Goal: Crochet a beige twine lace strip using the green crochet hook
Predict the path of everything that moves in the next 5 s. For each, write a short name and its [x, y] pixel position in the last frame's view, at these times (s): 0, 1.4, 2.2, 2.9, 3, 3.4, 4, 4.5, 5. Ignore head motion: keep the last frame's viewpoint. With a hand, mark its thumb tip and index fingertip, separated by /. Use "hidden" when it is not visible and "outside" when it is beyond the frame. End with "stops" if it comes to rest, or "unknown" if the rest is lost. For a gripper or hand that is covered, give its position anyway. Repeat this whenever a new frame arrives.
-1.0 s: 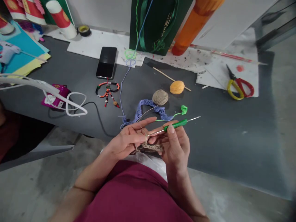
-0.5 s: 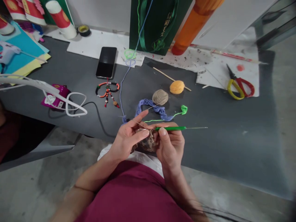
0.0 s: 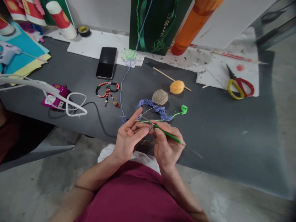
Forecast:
green crochet hook: [168, 134] [180, 124] [178, 126] [182, 142] [182, 146] [176, 152] [166, 152] [181, 130] [173, 131]
beige twine lace strip: [149, 139] [156, 134] [157, 134] [156, 140] [156, 140] [151, 141] [143, 144] [156, 139] [153, 137]
left hand: [150, 128]/[143, 109] [144, 127]/[142, 108] [144, 127]/[141, 108] [144, 127]/[139, 107] [145, 127]/[139, 107] [145, 128]/[136, 107] [149, 131]/[139, 105] [146, 130]/[147, 112] [149, 131]/[146, 111]
right hand: [154, 128]/[157, 127] [170, 122]/[167, 126] [166, 124]/[164, 127] [161, 137]/[160, 135] [159, 138]/[157, 135] [156, 136]/[151, 136] [151, 136]/[148, 134] [168, 129]/[165, 127] [159, 130]/[157, 129]

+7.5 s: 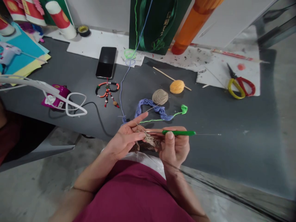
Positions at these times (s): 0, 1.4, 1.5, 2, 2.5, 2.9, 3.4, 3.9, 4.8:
green crochet hook: [179, 133] [159, 136] [154, 136] [127, 123] [126, 113] [127, 116] [126, 118] [130, 118] [144, 130]
beige twine lace strip: [152, 141] [144, 145] [145, 145] [141, 145] [153, 132] [153, 129] [143, 134] [146, 129] [157, 138]
left hand: [147, 134]/[148, 115] [139, 131]/[128, 107] [133, 132]/[120, 106] [107, 126]/[93, 108] [109, 116]/[102, 103] [115, 120]/[111, 110] [112, 120]/[109, 108] [112, 119]/[108, 109] [123, 129]/[120, 116]
right hand: [166, 131]/[163, 131] [148, 140]/[147, 133] [150, 142]/[148, 137] [164, 154]/[163, 157] unknown

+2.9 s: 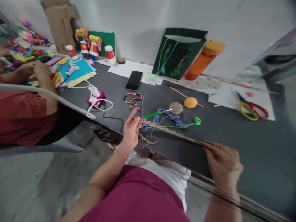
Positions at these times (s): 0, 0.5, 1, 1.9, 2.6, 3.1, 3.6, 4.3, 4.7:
green crochet hook: [152, 115] [150, 117] [151, 119] [164, 128] [185, 161] [186, 163] [182, 168] [198, 163] [192, 175]
beige twine lace strip: [170, 131] [162, 133] [164, 131] [175, 136] [171, 157] [170, 161] [166, 162] [173, 174] [172, 169]
left hand: [142, 116]/[138, 110] [139, 116]/[136, 109] [137, 117]/[134, 110] [148, 123]/[144, 115] [163, 147]/[162, 133] [169, 160]/[164, 136] [168, 157]/[165, 140] [170, 166]/[173, 149] [172, 163]/[166, 139]
right hand: [206, 145]/[200, 143] [160, 142]/[157, 127] [188, 148]/[188, 142] [165, 138]/[167, 125] [173, 154]/[170, 153] [175, 157]/[171, 156] [170, 161]/[170, 159] [191, 160]/[183, 159] [175, 165]/[176, 164]

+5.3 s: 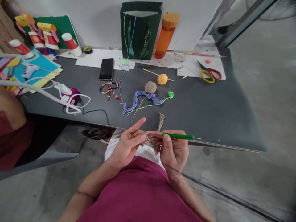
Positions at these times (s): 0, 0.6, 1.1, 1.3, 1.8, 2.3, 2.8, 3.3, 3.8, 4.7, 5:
green crochet hook: [178, 136] [168, 136] [173, 134] [174, 130] [165, 129] [166, 138] [172, 128] [160, 150] [174, 137] [166, 136] [168, 129]
beige twine lace strip: [154, 143] [152, 141] [153, 142] [154, 142] [152, 139] [151, 141] [152, 144] [148, 141] [152, 145] [153, 140] [154, 140]
left hand: [147, 135]/[145, 120] [148, 134]/[144, 119] [148, 134]/[145, 120] [147, 134]/[147, 122] [142, 128]/[144, 120] [149, 134]/[144, 118] [149, 135]/[148, 122] [148, 134]/[143, 119] [147, 134]/[144, 120] [152, 139]/[143, 116] [151, 139]/[145, 118]
right hand: [165, 134]/[163, 135] [154, 134]/[153, 134] [159, 131]/[158, 132] [163, 129]/[161, 130] [155, 128]/[155, 130] [153, 134]/[152, 133] [164, 128]/[161, 130] [148, 140]/[146, 138] [162, 135]/[160, 134] [154, 133]/[156, 132] [159, 129]/[158, 130]

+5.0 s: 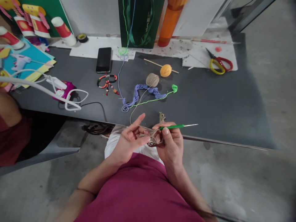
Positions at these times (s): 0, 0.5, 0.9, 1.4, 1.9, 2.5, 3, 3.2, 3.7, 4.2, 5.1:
green crochet hook: [172, 127] [177, 126] [180, 140] [167, 152] [170, 146] [169, 129] [166, 139] [173, 134] [170, 128] [161, 147] [175, 133]
beige twine lace strip: [155, 138] [155, 140] [156, 141] [152, 131] [153, 141] [151, 144] [150, 142] [150, 143] [150, 143] [145, 142] [150, 146]
left hand: [152, 138]/[146, 115] [146, 133]/[145, 117] [147, 133]/[143, 115] [146, 132]/[134, 111] [146, 133]/[147, 118] [147, 137]/[146, 116] [149, 135]/[149, 118] [148, 135]/[148, 119] [148, 139]/[151, 122] [148, 133]/[145, 116] [147, 141]/[151, 124]
right hand: [161, 127]/[160, 128] [167, 128]/[164, 130] [161, 137]/[157, 138] [155, 142]/[147, 137] [154, 140]/[152, 135] [158, 129]/[156, 130] [153, 136]/[153, 135] [160, 132]/[159, 132] [161, 129]/[157, 131] [147, 140]/[147, 137] [164, 133]/[162, 134]

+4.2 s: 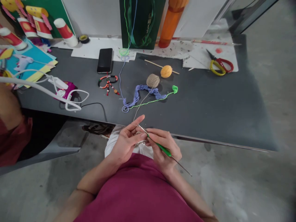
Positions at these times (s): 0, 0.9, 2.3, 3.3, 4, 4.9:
green crochet hook: [161, 147] [175, 133] [161, 133] [169, 134] [168, 137] [174, 129]
beige twine lace strip: [145, 142] [150, 146] [150, 141] [152, 142] [150, 141] [155, 141]
left hand: [148, 133]/[145, 117] [147, 141]/[151, 124] [151, 138]/[143, 115] [148, 141]/[142, 116] [146, 137]/[143, 116] [144, 137]/[142, 117]
right hand: [147, 140]/[147, 137] [165, 133]/[162, 135] [150, 132]/[148, 132] [157, 132]/[155, 132] [159, 135]/[158, 135] [168, 128]/[163, 131]

